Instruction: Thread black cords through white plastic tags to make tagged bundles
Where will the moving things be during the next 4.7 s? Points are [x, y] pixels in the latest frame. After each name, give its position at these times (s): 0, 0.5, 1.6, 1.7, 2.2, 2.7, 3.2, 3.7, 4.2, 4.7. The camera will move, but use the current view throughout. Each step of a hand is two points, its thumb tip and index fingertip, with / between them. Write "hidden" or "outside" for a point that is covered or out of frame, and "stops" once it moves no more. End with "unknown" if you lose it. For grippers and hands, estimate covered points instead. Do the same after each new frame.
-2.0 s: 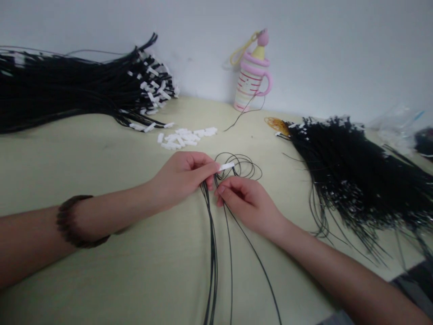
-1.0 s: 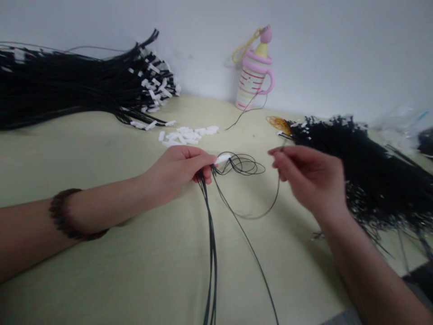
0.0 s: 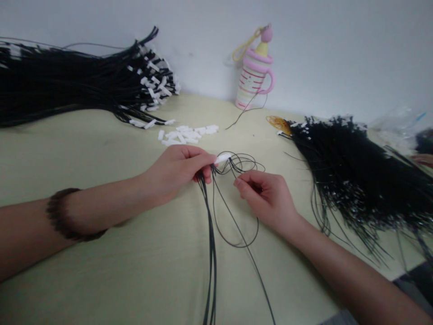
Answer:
black cord bundle with white tags: [216, 171] [216, 169] [220, 182] [220, 182] [202, 147] [213, 173] [213, 175] [212, 170] stops
left hand: [218, 158]/[214, 174] [218, 157]/[215, 171] [224, 172]/[217, 185] [224, 173]/[217, 187] [207, 133]/[202, 147] [218, 163]/[207, 178] [217, 166]/[208, 181] [216, 159]/[209, 174] stops
right hand: [239, 183]/[240, 194] [238, 175]/[233, 185] [239, 184]/[234, 186] [239, 183]/[234, 186] [240, 186]/[239, 187] [248, 184]/[244, 176] [371, 115]/[364, 120] [247, 188]/[250, 198] [244, 189]/[248, 202] [243, 190]/[248, 203]

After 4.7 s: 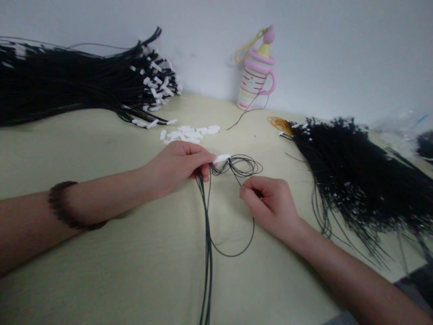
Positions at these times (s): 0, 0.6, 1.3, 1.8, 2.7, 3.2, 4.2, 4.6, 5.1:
black cord bundle with white tags: [214, 169] [216, 171] [224, 187] [220, 175] [221, 180] [217, 177] stops
left hand: [217, 158]/[211, 173] [218, 161]/[211, 177] [230, 179]/[221, 192] [224, 165]/[219, 178] [226, 171]/[219, 186] [225, 165]/[222, 176] stops
right hand: [245, 190]/[249, 203] [242, 192]/[247, 205] [241, 189]/[240, 195] [240, 185]/[236, 182] [234, 188]/[233, 186] [216, 199]/[220, 205] [224, 198]/[220, 197] [213, 197]/[210, 200] [219, 196]/[219, 198]

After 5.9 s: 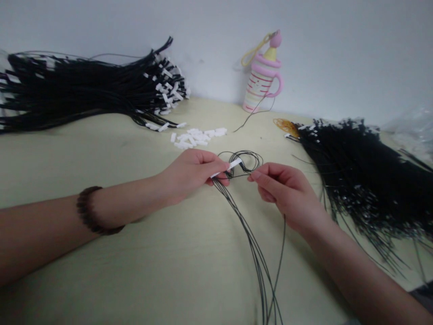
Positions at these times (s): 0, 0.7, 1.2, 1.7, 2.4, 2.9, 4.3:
right hand: [252, 173]/[252, 181] [369, 126]/[377, 118] [382, 117]/[372, 110] [249, 187]/[247, 197] [251, 190]/[248, 199] [249, 189]/[244, 195] [241, 180]/[234, 179]

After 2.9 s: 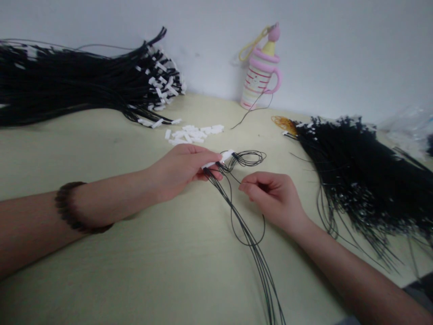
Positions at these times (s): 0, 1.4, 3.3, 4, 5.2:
black cord bundle with white tags: [221, 167] [225, 171] [228, 180] [223, 179] [223, 173]
left hand: [226, 157]/[225, 167] [228, 161]/[227, 173] [233, 160]/[221, 169] [226, 172]/[221, 186] [226, 165]/[221, 181]
right hand: [246, 187]/[241, 194] [237, 178]/[230, 177] [257, 162]/[255, 156] [218, 199]/[220, 211] unknown

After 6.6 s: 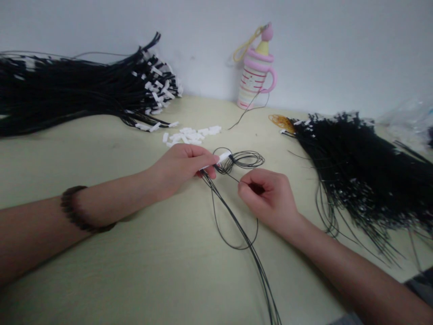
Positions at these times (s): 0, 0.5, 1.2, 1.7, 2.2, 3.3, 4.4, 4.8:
black cord bundle with white tags: [218, 169] [219, 170] [226, 180] [227, 183] [227, 182] [221, 183] [221, 175] [221, 175]
left hand: [220, 159]/[217, 172] [221, 161]/[217, 175] [227, 172]/[223, 186] [231, 175]/[227, 194] [230, 174]/[226, 193] [224, 177]/[215, 193] [223, 167]/[221, 181] [224, 167]/[220, 182]
right hand: [244, 187]/[245, 197] [248, 183]/[248, 193] [234, 186]/[233, 193] [231, 188]/[234, 195] [231, 188]/[229, 193] [250, 175]/[244, 164] [223, 195]/[225, 202] [217, 199]/[220, 207]

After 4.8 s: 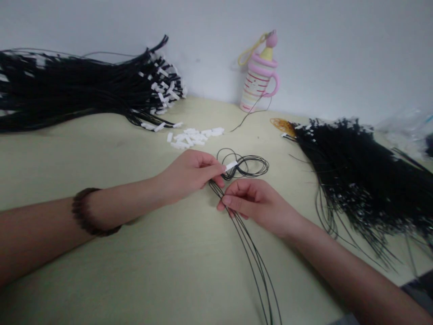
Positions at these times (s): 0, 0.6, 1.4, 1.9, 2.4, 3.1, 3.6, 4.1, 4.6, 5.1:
black cord bundle with white tags: [225, 176] [224, 175] [225, 176] [225, 176] [225, 176] [224, 175] [223, 174] [221, 169] stops
left hand: [228, 168]/[224, 183] [227, 166]/[223, 180] [227, 167]/[223, 183] [228, 168]/[223, 184] [227, 168]/[223, 182] [227, 166]/[223, 178] [226, 165]/[223, 177] [226, 161]/[223, 172] [225, 160]/[222, 172] [225, 158]/[222, 169]
right hand: [221, 199]/[223, 207] [258, 205]/[256, 204] [224, 198]/[225, 204] [228, 203]/[229, 201] [229, 208]/[235, 208] [388, 128]/[351, 168] [273, 159]/[271, 147] [238, 184]/[237, 195] [238, 185]/[235, 193] [239, 175]/[236, 183]

